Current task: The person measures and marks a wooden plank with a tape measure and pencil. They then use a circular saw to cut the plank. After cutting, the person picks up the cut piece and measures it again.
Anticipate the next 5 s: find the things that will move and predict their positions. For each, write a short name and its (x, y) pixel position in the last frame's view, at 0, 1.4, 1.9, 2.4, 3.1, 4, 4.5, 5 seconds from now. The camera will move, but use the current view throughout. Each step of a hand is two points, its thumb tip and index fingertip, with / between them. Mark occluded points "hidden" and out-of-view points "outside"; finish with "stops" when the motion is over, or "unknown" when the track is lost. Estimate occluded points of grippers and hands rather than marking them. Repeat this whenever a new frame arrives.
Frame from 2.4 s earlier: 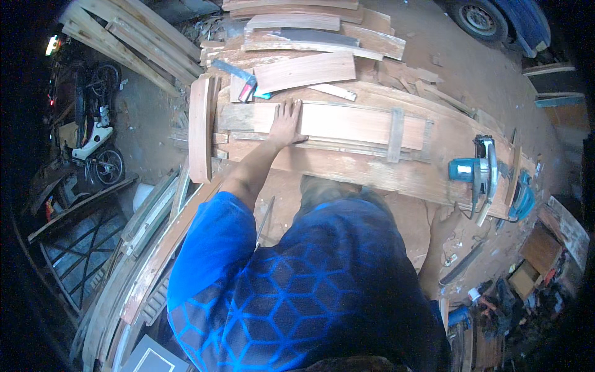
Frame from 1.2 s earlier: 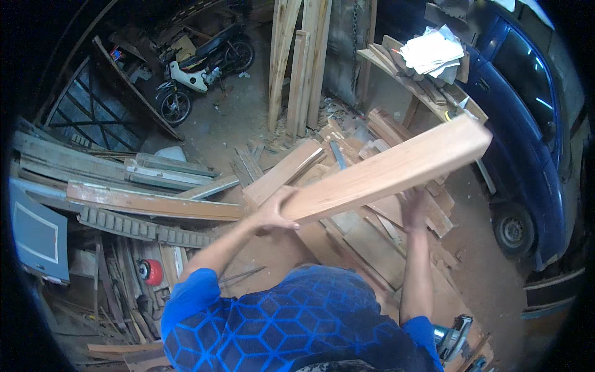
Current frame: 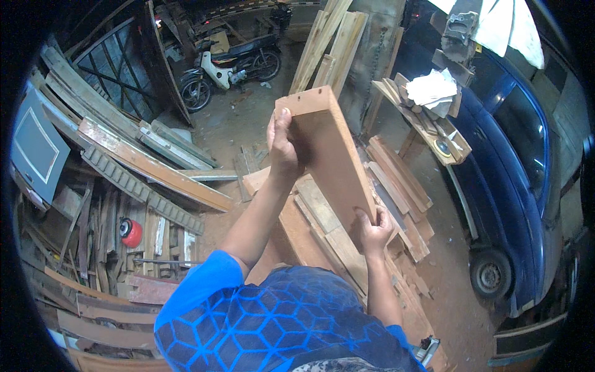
long pale wooden plank: (330, 158) (334, 250) (343, 246) (348, 241) (357, 236) (348, 233) (326, 231) (337, 239)
shorter pinkish wooden plank: (256, 180) (256, 180) (256, 180) (284, 173) (302, 173) (303, 189) hidden hidden
left hand: (283, 111)/(299, 104) (273, 192)/(290, 197) (291, 179)/(282, 173) (290, 184)/(284, 163) (298, 170)/(300, 173) (322, 192)/(326, 199) (303, 206)/(293, 207) (306, 184)/(303, 184)
right hand: (357, 212)/(367, 208) (342, 289)/(362, 263) (348, 283)/(368, 264) (345, 275)/(369, 262) (354, 276)/(376, 264) (372, 250)/(363, 259) (350, 244)/(356, 243) (331, 251)/(355, 237)

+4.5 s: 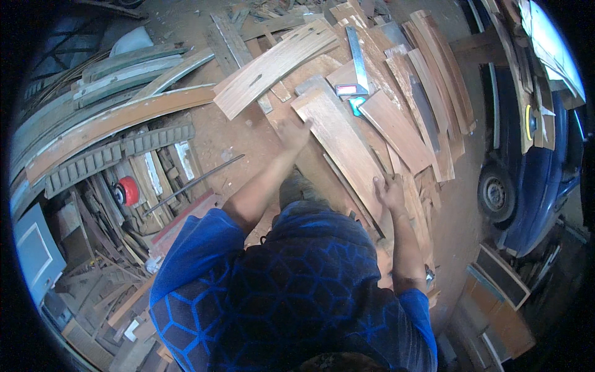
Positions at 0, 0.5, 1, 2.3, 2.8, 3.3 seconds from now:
long pale wooden plank: (346, 156) (359, 164) (374, 168) (354, 214) (373, 206) (376, 205)
left hand: (312, 118)/(297, 114) (315, 82)/(310, 77) (353, 96)/(347, 81) (345, 127)/(334, 125) (341, 129)/(333, 125) (346, 133)/(337, 130)
right hand: (376, 180)/(383, 173) (352, 187)/(382, 167) (349, 176)/(390, 148) (372, 226)/(371, 220) (388, 211)/(388, 208) (391, 215)/(402, 211)

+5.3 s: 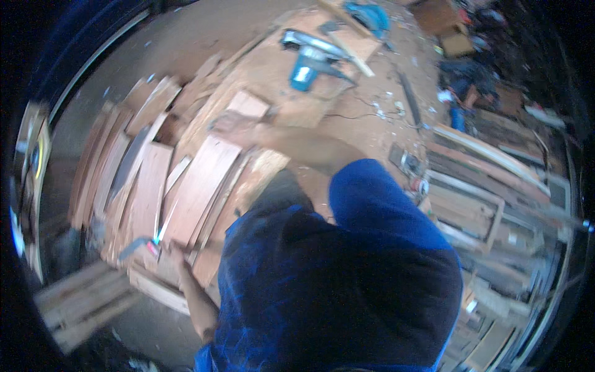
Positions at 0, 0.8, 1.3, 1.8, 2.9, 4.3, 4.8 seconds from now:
long pale wooden plank: (248, 105) (245, 107) (252, 104) (245, 113) (232, 132) (229, 135) (231, 138)
shorter pinkish wooden plank: (200, 188) (203, 192) (207, 187) (203, 187) (198, 198) stops
left hand: (160, 241)/(164, 238) (168, 238)/(171, 243) (169, 234)/(177, 242) (174, 241)/(182, 243) (191, 243)/(194, 238) (182, 234)/(178, 248) (180, 230)/(167, 241)
right hand: (239, 149)/(210, 131) (246, 146)/(209, 132) (245, 142)/(221, 122) (243, 164)/(236, 139) (240, 143)/(209, 127) (245, 137)/(209, 126) (246, 139)/(209, 126)

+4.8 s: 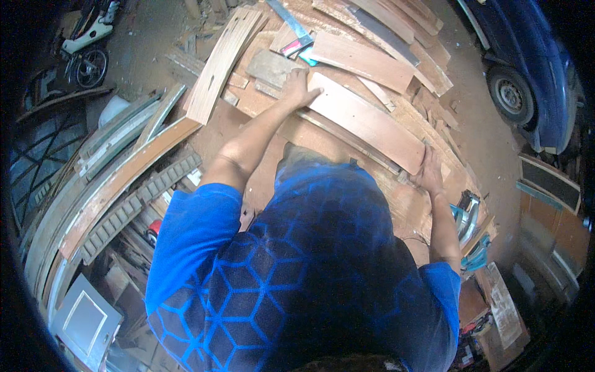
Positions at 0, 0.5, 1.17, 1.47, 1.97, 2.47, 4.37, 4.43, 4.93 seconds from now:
long pale wooden plank: (415, 160) (437, 171) (434, 172) (434, 173) (370, 132) stops
shorter pinkish wooden plank: (363, 118) (366, 124) (369, 125) (380, 131) (380, 126) (379, 125) (378, 131) (372, 125) (239, 49)
left hand: (324, 91)/(305, 69) (305, 111)/(336, 82) (304, 111)/(332, 81) (309, 113)/(335, 80) (385, 163)/(416, 142) (387, 161)/(416, 142) (362, 146)/(390, 127) (359, 144)/(387, 124) (245, 73)/(236, 42)
right hand: (412, 174)/(429, 142) (409, 171)/(421, 138) (409, 171)/(419, 136) (414, 160)/(435, 138) unknown

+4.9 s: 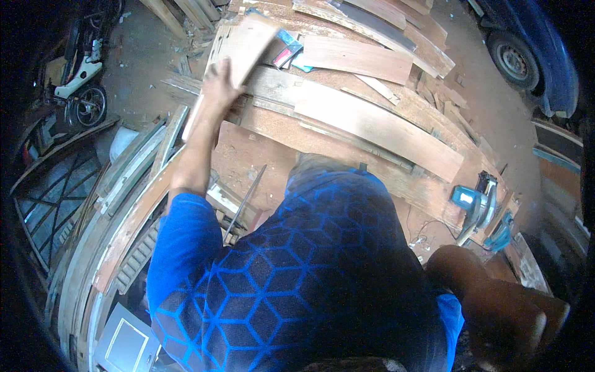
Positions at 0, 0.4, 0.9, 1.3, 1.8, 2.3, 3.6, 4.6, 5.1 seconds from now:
shorter pinkish wooden plank: (232, 67) (220, 72) (220, 79) stops
try square with metal blade and pink handle: (289, 44) (289, 44) (289, 44) (289, 44) (289, 44) (289, 44) (289, 44) (279, 33) (282, 38)
turquoise and pink tape measure: (302, 65) (302, 65) (306, 51) (300, 55) (291, 61) (356, 147) (455, 169) (350, 78) (344, 81)
dark pencil: hidden hidden hidden (454, 155) (389, 133) hidden hidden hidden (394, 134)
left hand: (243, 90)/(228, 60) (250, 63)/(238, 53) (315, 69)/(301, 56) (312, 68)/(303, 57) (292, 72)/(282, 57) (344, 142)/(347, 144) (286, 88)/(287, 91) (289, 58)/(277, 50) (282, 55)/(271, 44)

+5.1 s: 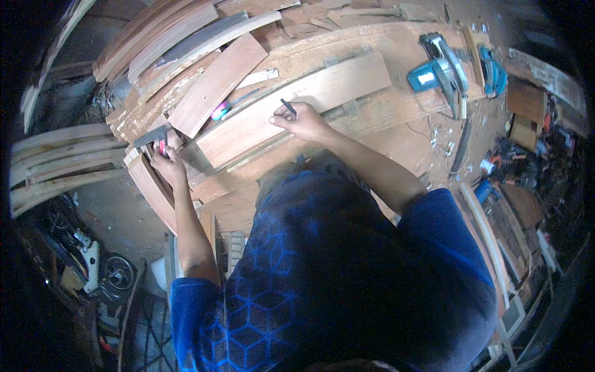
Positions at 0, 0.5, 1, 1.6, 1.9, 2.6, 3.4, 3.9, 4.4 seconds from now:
try square with metal blade and pink handle: (155, 137) (303, 83) (340, 86) (341, 81) (341, 79) (340, 73) (312, 86) (175, 163) (165, 167)
dark pencil: (289, 108) (326, 109) (359, 116) (379, 128) (393, 105) (376, 107) (444, 43) hidden hidden
left hand: (167, 146)/(156, 146) (303, 126)/(297, 104) (337, 124)/(343, 92) (335, 126)/(347, 93) (335, 125)/(347, 92) (337, 122)/(347, 90) (318, 134)/(313, 113) (199, 179)/(186, 171) (213, 164)/(193, 153)
right hand: (270, 122)/(275, 119) (308, 111)/(305, 111) (341, 112)/(339, 112) (381, 107)/(369, 109) (403, 96)/(387, 97) (370, 106)/(366, 99) (416, 51)/(406, 25) unknown

